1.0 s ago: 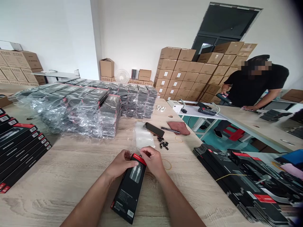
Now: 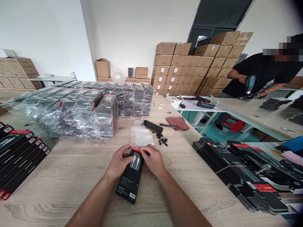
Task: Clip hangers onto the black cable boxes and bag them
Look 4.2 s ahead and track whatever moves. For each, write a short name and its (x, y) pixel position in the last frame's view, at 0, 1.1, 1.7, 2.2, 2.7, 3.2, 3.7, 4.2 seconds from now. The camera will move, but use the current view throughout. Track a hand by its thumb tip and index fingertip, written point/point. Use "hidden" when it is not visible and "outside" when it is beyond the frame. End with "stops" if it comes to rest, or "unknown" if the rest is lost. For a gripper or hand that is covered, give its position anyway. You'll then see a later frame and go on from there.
black cable box: (131, 175) (130, 171) (132, 158) (132, 150) (132, 150) (139, 146) (128, 115) (105, 98)
clear plastic bag: (139, 148) (143, 153) (132, 155) (132, 157) (132, 156) (138, 157) (127, 121) (104, 100)
left hand: (134, 157)/(132, 146) (131, 154)/(133, 146) (126, 149)/(124, 143) (126, 163)/(125, 160) (130, 165)/(129, 159) (129, 178)/(130, 165) (119, 132)/(121, 136) (89, 112)/(94, 120)
right hand: (142, 150)/(140, 152) (147, 152)/(145, 153) (140, 146)/(144, 147) (139, 166)/(138, 157) (136, 168)/(135, 158) (149, 139)/(147, 139) (147, 141)/(143, 142) (140, 159)/(140, 164)

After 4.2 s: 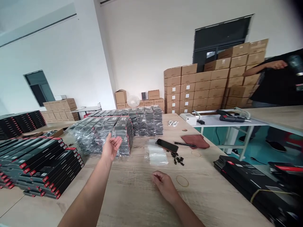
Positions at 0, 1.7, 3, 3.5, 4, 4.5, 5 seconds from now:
black cable box: hidden (143, 194) (142, 191) (150, 192) (150, 192) (142, 194) (143, 192)
clear plastic bag: hidden hidden (156, 153) (157, 153) (160, 139) (154, 149) (147, 158)
left hand: (112, 133)/(115, 139) (143, 163)/(152, 168) (152, 174)/(151, 162) (160, 178)/(158, 163) (162, 179)/(158, 165) (150, 172)/(151, 165) (147, 168)/(149, 168)
right hand: (153, 175)/(154, 181) (144, 155)/(143, 160) (158, 157)/(160, 158) (160, 159)/(161, 162) (168, 133)/(166, 135) (159, 149)/(157, 152) (150, 162)/(149, 166)

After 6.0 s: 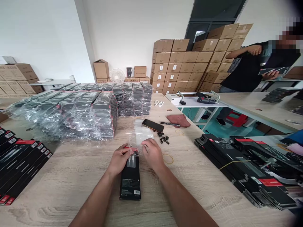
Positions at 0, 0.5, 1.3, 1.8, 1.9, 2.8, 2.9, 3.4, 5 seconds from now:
black cable box: (131, 174) (131, 172) (131, 174) (129, 188) (130, 187) (129, 175) (129, 175) (129, 171) (132, 148)
clear plastic bag: (135, 141) (136, 140) (136, 140) (137, 142) (136, 141) (136, 139) (136, 139) (137, 138) (132, 150)
left hand: (133, 151)/(137, 149) (133, 150)/(137, 149) (134, 150)/(137, 151) (135, 165)/(136, 154) (136, 164)/(136, 155) (135, 154)/(133, 148) (134, 153)/(134, 147) (131, 149)/(130, 145) (128, 163)/(128, 156)
right hand: (145, 147)/(141, 145) (143, 146)/(142, 146) (145, 145)/(142, 144) (145, 145)/(145, 147) (142, 148)/(141, 149) (145, 146)/(146, 149) (145, 146)/(145, 149) (143, 147)/(142, 149) (136, 149)/(134, 144)

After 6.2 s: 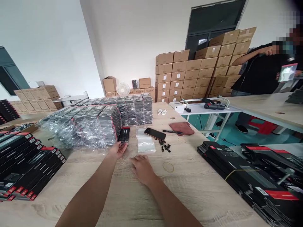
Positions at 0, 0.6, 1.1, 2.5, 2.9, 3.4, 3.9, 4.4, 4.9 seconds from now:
black cable box: hidden hidden hidden (2, 154) (66, 161) (118, 159) (124, 170) (129, 177) (130, 173)
clear plastic bag: hidden (146, 170) (143, 162) (143, 162) (148, 161) (145, 161) (133, 121) (136, 158) (138, 161)
left hand: (120, 141)/(119, 141) (134, 164)/(135, 158) (138, 161)/(138, 163) (44, 164)/(44, 153) (60, 166)/(57, 158) (111, 148)/(126, 147) (122, 152)/(131, 156) (127, 154)/(131, 162) (130, 157)/(131, 160)
right hand: (132, 167)/(131, 165) (143, 156)/(145, 159) (149, 150)/(151, 153) (151, 145)/(152, 144) (156, 144)/(156, 143) (156, 146)/(157, 144) (137, 117)/(136, 117) (134, 155)/(132, 157) (137, 162)/(138, 156)

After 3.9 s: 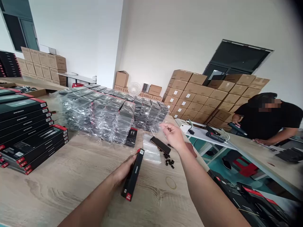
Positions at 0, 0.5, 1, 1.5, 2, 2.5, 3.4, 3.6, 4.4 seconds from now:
black cable box: (133, 175) (137, 183) (138, 180) (138, 180) (140, 179) (139, 193) (136, 189) (136, 187) (136, 186)
clear plastic bag: (155, 129) (147, 166) (149, 170) (152, 166) (160, 160) (149, 151) (146, 169) (144, 169) (154, 171)
left hand: (136, 156)/(141, 162) (139, 159)/(140, 168) (141, 163)/(140, 166) (139, 158)/(139, 164) (131, 152)/(141, 163) (147, 172)/(147, 176) (141, 162)/(143, 169) (143, 167)/(144, 169) (143, 168)/(139, 172)
right hand: (162, 127)/(159, 126) (146, 163)/(142, 163) (148, 171)/(149, 165) (156, 163)/(154, 164) (170, 136)/(171, 135) (152, 139)/(154, 139) (147, 171)/(143, 171) (147, 172)/(145, 167) (158, 161)/(155, 162)

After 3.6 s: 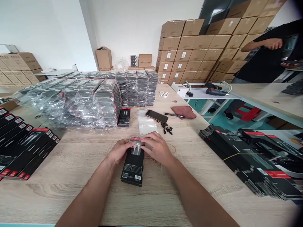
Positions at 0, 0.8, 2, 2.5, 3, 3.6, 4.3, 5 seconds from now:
black cable box: (134, 162) (134, 161) (133, 164) (133, 161) (134, 165) (134, 161) (139, 152) (140, 144)
clear plastic bag: (139, 144) (150, 143) (150, 146) (152, 149) (153, 150) (153, 151) (152, 150) (141, 147)
left hand: (137, 142)/(139, 143) (138, 143)/(135, 148) (139, 149)/(137, 137) (136, 146)/(139, 138) (139, 150)/(143, 141) (140, 146)/(141, 138) (138, 139)/(135, 132) (136, 151)/(136, 144)
right hand: (142, 145)/(139, 142) (152, 133)/(150, 134) (145, 138)/(142, 138) (152, 137)/(151, 138) (150, 140)/(150, 138) (154, 140)/(151, 141) (149, 136)/(149, 138) (147, 152)/(146, 144)

